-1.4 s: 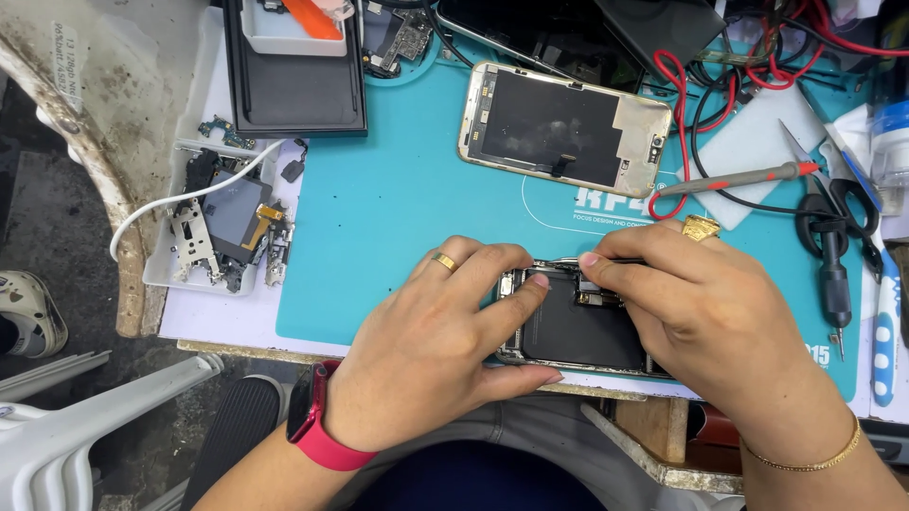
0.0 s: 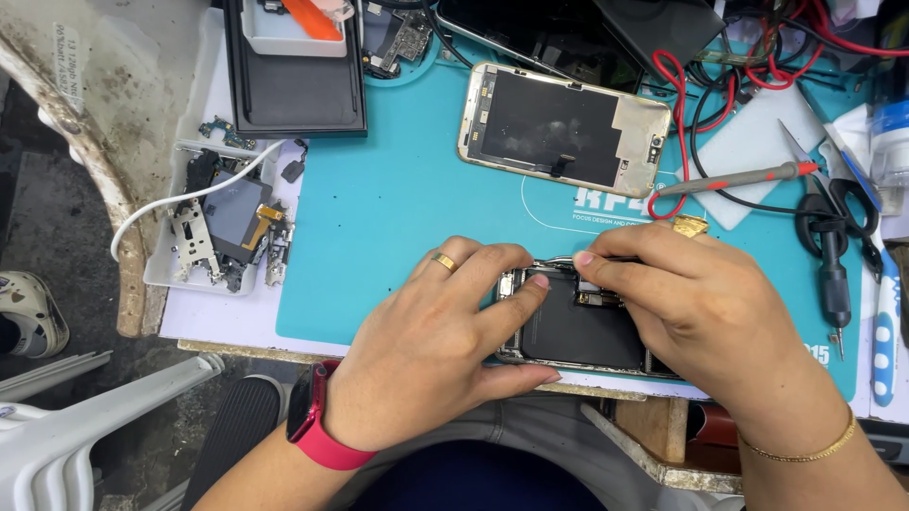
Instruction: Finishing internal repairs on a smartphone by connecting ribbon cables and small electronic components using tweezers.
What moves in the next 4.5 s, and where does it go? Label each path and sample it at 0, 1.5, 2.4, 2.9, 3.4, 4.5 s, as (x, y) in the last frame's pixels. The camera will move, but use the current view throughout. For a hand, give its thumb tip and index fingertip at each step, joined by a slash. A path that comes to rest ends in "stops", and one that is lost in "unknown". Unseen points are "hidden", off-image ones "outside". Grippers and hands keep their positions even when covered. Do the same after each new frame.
curved-tip metal tweezers: (565, 263) (612, 247) (652, 241) (651, 244) (651, 245) (668, 236)
left hand: (552, 372)/(536, 284) (551, 373)/(539, 279) (564, 386)/(582, 283) (559, 388)/(582, 282) (562, 387)/(583, 282) (555, 379)/(532, 278)
right hand: (613, 264)/(587, 268) (646, 258)/(630, 250) (621, 276)/(627, 230) (611, 285)/(617, 234) (614, 287)/(614, 235) (623, 254)/(624, 218)

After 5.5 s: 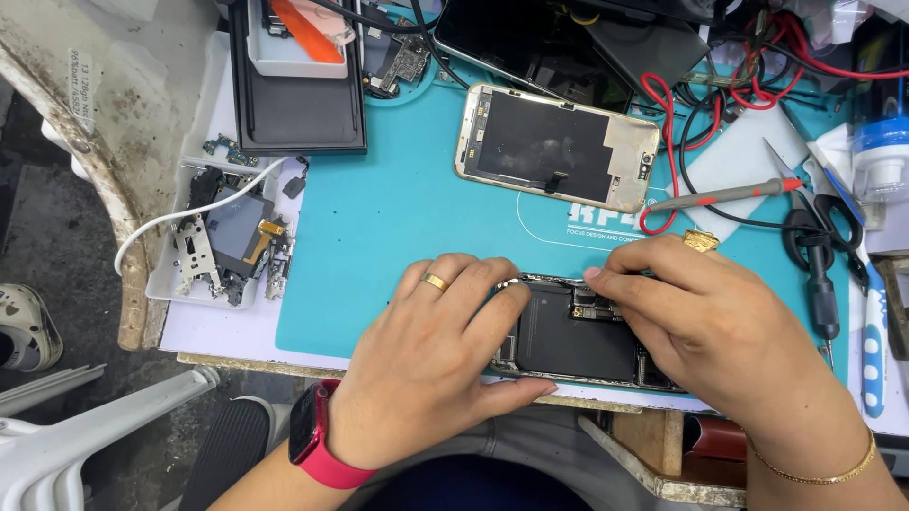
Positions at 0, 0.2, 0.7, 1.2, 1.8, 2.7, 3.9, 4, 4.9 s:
curved-tip metal tweezers: (579, 281) (574, 280) (571, 275) (579, 272) (571, 274) (565, 275) (566, 275) (555, 274) (555, 273)
right hand: (617, 292)/(595, 279) (612, 289)/(591, 280) (605, 279)/(588, 278) (617, 276)/(595, 272) (605, 282)/(587, 279) (602, 278)/(581, 276) (611, 277)/(585, 276) (599, 278)/(569, 271) (601, 276)/(568, 272)

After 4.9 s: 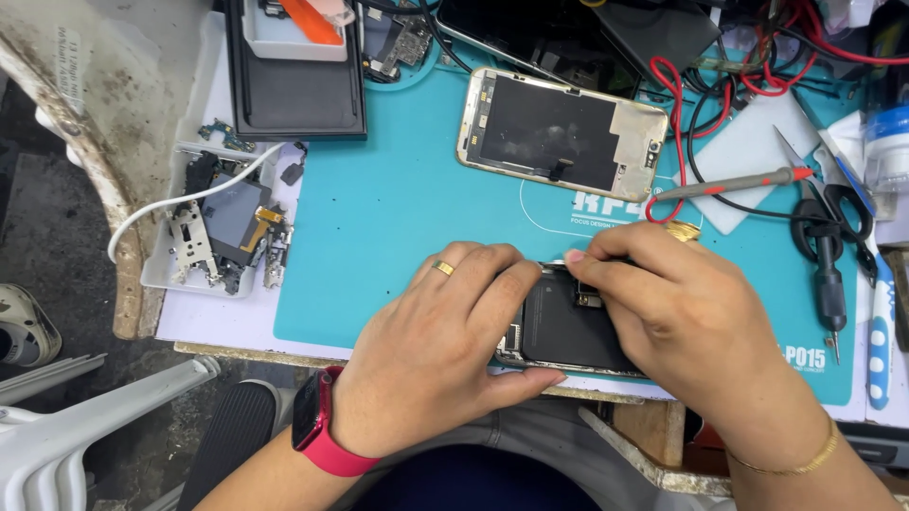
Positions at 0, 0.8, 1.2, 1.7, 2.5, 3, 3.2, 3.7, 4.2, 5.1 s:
curved-tip metal tweezers: (558, 263) (552, 264) (554, 263) (566, 263) (556, 264) (553, 265) (556, 267) (536, 319) (600, 266) (599, 265)
left hand: (557, 373)/(529, 275) (554, 376)/(529, 270) (557, 376)/(531, 269) (557, 378)/(527, 273) (556, 375)/(531, 269) (557, 377)/(531, 270) (559, 378)/(529, 272) (505, 320)/(531, 304) (569, 433)/(571, 382) (534, 375)/(529, 279)
right hand: (605, 266)/(572, 261) (600, 264)/(570, 266) (599, 265)/(569, 263) (607, 267)/(584, 265) (602, 267)/(576, 262) (601, 267)/(568, 262) (600, 269)/(570, 262) (578, 320)/(556, 310) (626, 277)/(617, 268) (626, 281)/(621, 270)

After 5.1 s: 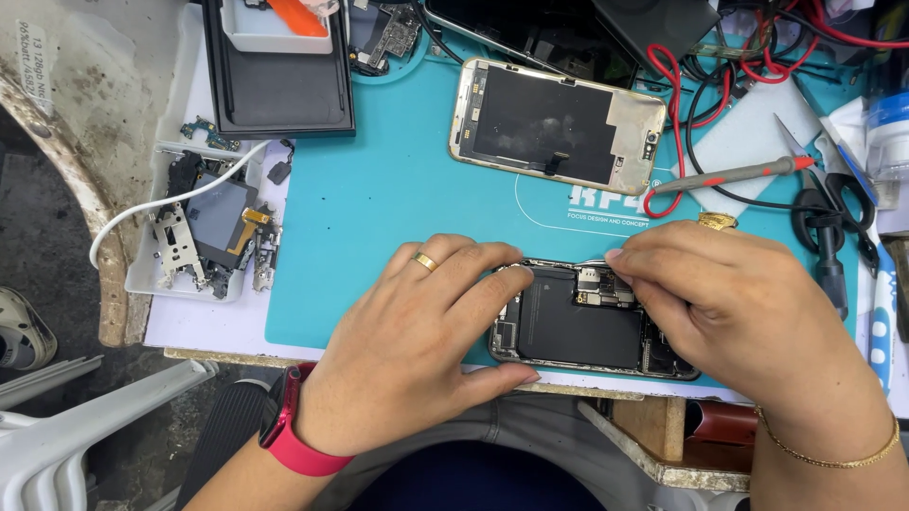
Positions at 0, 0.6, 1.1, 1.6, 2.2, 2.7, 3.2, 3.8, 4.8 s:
curved-tip metal tweezers: (598, 261) (596, 262) (591, 262) (574, 261) (563, 259) (551, 259) stops
left hand: (533, 375)/(526, 278) (540, 374)/(522, 277) (543, 374)/(521, 278) (545, 378)/(522, 273) (543, 377)/(522, 271) (538, 380)/(514, 265) (542, 380)/(514, 263) (542, 380)/(515, 265) (542, 378)/(507, 262)
right hand: (626, 277)/(620, 267) (627, 277)/(617, 268) (620, 279)/(611, 266) (607, 271)/(591, 265) (600, 267)/(583, 263) (594, 264)/(570, 266) (590, 267)/(567, 260) stops

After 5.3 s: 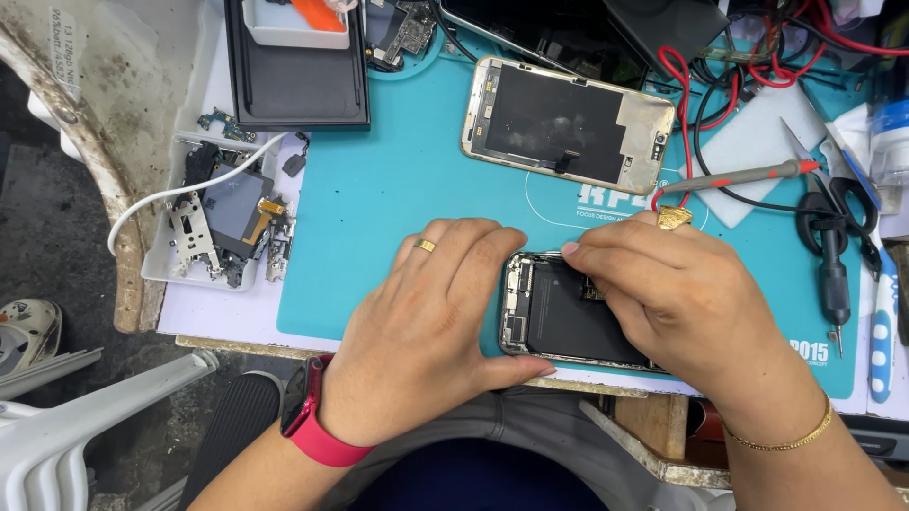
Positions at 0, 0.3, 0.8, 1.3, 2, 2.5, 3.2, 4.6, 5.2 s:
curved-tip metal tweezers: (555, 253) (552, 253) (550, 252) (559, 253) (547, 255) (548, 251) (553, 248) (744, 208) (824, 341)
left hand: (548, 373)/(517, 245) (551, 371)/(517, 247) (552, 373)/(517, 245) (553, 372)/(516, 248) (553, 371)/(517, 247) (554, 371)/(519, 248) (552, 329)/(520, 238) outside (557, 371)/(553, 267)
right hand: (597, 257)/(572, 254) (593, 258)/(571, 256) (591, 256)/(571, 256) (599, 257)/(580, 256) (588, 256)/(564, 256) (584, 254)/(566, 253) (587, 252)/(570, 254) (727, 211)/(722, 196) (811, 352)/(842, 343)

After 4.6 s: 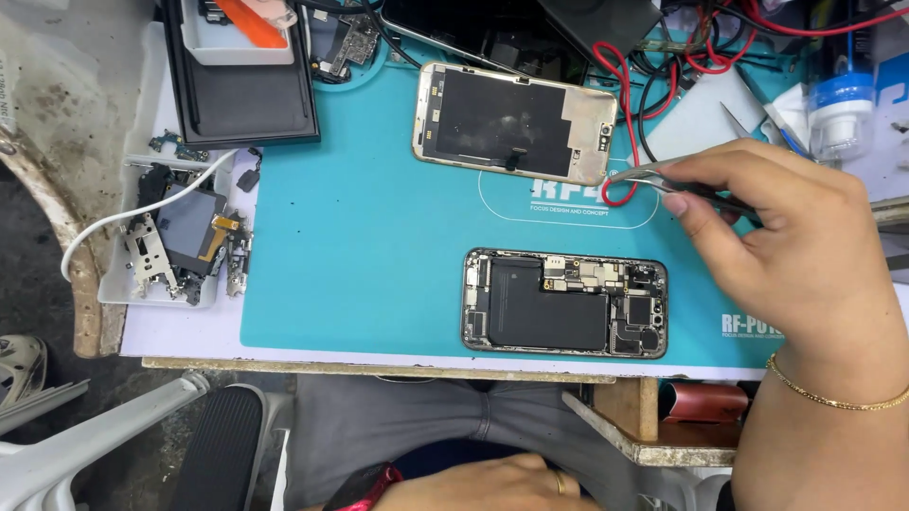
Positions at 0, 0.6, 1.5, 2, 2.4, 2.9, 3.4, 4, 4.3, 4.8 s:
curved-tip metal tweezers: (682, 187) (778, 312) (856, 331) hidden hidden hidden hidden hidden hidden hidden
straight black tweezers: (898, 263) (898, 263) (575, 225) (544, 233) (516, 247) stops
left hand: outside (521, 361)/(507, 258) (527, 356)/(489, 251) (529, 366)/(476, 269) (530, 361)/(476, 273) (532, 362)/(476, 266) stops
right hand: (673, 192)/(667, 178) (769, 324)/(797, 313) (593, 233)/(582, 219) (571, 242)/(552, 221) (564, 252)/(540, 250) stops

